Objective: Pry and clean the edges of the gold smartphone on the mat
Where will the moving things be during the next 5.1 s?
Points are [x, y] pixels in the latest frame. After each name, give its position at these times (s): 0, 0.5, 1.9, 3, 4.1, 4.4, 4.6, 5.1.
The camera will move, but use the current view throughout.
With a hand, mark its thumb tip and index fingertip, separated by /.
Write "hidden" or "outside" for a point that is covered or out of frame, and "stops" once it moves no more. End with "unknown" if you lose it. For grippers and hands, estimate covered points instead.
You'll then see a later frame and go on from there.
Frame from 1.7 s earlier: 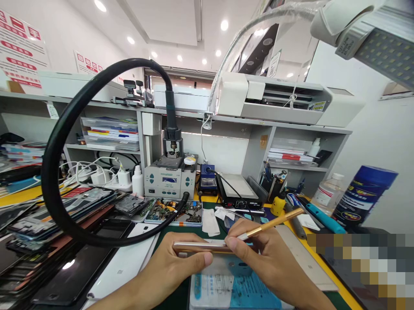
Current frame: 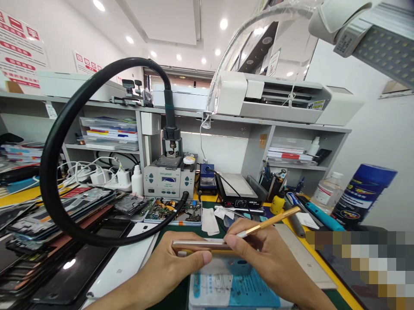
gold-handled craft knife: [264, 225] [264, 223] [268, 219] [270, 220] [270, 218] stops
right hand: [227, 233]/[228, 247] [229, 233]/[230, 247] [234, 229]/[235, 241] [233, 228]/[232, 237] [235, 226]/[236, 238] [235, 226]/[238, 238] stops

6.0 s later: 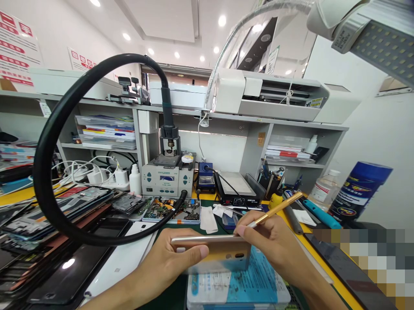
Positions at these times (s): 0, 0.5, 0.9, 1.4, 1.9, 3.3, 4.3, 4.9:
gold-handled craft knife: [270, 214] [271, 214] [272, 215] [270, 213] [268, 214] [268, 218] stops
right hand: [237, 223]/[240, 235] [237, 224]/[239, 235] [237, 225]/[237, 233] [235, 219]/[234, 229] [235, 224]/[236, 232] [235, 229]/[236, 239] [231, 231]/[228, 238] [232, 228]/[233, 236]

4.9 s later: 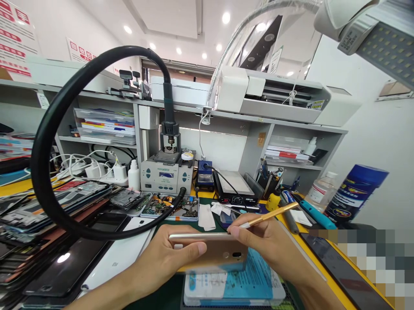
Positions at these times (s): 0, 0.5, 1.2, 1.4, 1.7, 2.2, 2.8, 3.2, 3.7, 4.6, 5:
left hand: [208, 244]/[207, 253] [208, 244]/[206, 255] [208, 245]/[208, 254] [208, 245]/[209, 255] [208, 245]/[209, 255] [207, 247]/[204, 258] [208, 244]/[199, 259] [207, 245]/[197, 260] [207, 247]/[201, 261] [207, 247]/[203, 259] [198, 252]/[207, 234]
right hand: [231, 226]/[232, 233] [234, 224]/[237, 234] [237, 225]/[238, 233] [236, 224]/[238, 233] [236, 225]/[239, 234] [234, 224]/[238, 236] [233, 223]/[237, 236] [235, 220]/[237, 238] [235, 220]/[236, 237] [235, 219]/[237, 237] [236, 221]/[239, 242]

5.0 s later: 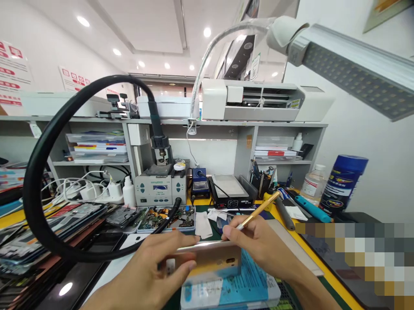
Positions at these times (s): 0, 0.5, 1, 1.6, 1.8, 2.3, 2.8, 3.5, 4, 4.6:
gold smartphone: [206, 260] [210, 257] [209, 254] [209, 255] [210, 255] [210, 256] [213, 259] stops
gold-handled craft knife: [254, 214] [256, 212] [255, 212] [253, 212] [254, 212] [256, 212] [265, 208] [262, 220] [263, 222] [266, 221]
left hand: [190, 261]/[198, 242] [193, 255]/[211, 240] [192, 260]/[213, 248] [190, 262]/[212, 251] [190, 262]/[212, 251] [189, 261]/[211, 252] [190, 266]/[211, 255] [196, 268]/[213, 256] [190, 265]/[210, 258] [191, 265]/[212, 258]
right hand: [223, 225]/[228, 245] [226, 223]/[235, 242] [223, 225]/[232, 245] [222, 224]/[227, 246] [222, 221]/[226, 246] [226, 217]/[226, 246] [241, 209]/[242, 235] [232, 222]/[242, 244] [231, 216]/[235, 252] [228, 216]/[231, 251]

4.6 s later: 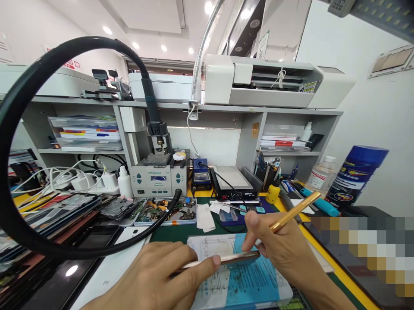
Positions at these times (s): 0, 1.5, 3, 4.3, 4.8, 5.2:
gold-handled craft knife: [285, 220] [281, 225] [280, 226] stops
right hand: [239, 213]/[241, 252] [247, 204]/[255, 247] [244, 207]/[256, 249] [242, 209]/[244, 248] [242, 209]/[244, 248] [243, 208]/[248, 248]

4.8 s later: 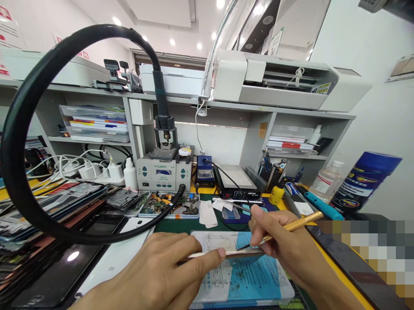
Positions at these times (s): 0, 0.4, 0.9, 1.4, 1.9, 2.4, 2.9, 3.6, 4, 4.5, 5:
gold-handled craft knife: [285, 228] [287, 228] [289, 226] [289, 225] [287, 226] [285, 228] [285, 229] [279, 232] [277, 235] [271, 240] [275, 244]
right hand: [250, 207]/[250, 245] [251, 206]/[254, 246] [255, 203]/[262, 245] [256, 202]/[265, 243] [252, 205]/[260, 244] [247, 209]/[253, 245] [251, 209]/[249, 246] [247, 211]/[245, 248] [245, 212]/[245, 250] [243, 215]/[244, 254] [245, 214]/[246, 256]

